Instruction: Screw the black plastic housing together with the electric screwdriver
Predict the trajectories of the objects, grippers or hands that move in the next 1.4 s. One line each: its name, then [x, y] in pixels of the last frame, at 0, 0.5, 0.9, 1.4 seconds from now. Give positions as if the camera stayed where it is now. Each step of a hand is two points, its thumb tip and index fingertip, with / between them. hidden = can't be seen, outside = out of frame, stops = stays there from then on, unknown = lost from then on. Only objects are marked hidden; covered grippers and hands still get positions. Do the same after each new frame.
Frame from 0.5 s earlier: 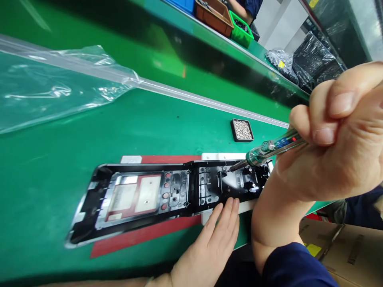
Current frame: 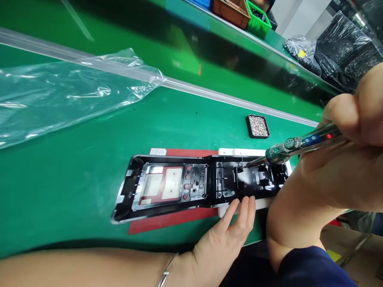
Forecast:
left hand: [241, 230]/[252, 210] [237, 232]/[249, 210] [235, 235]/[250, 208] [232, 234]/[249, 207]

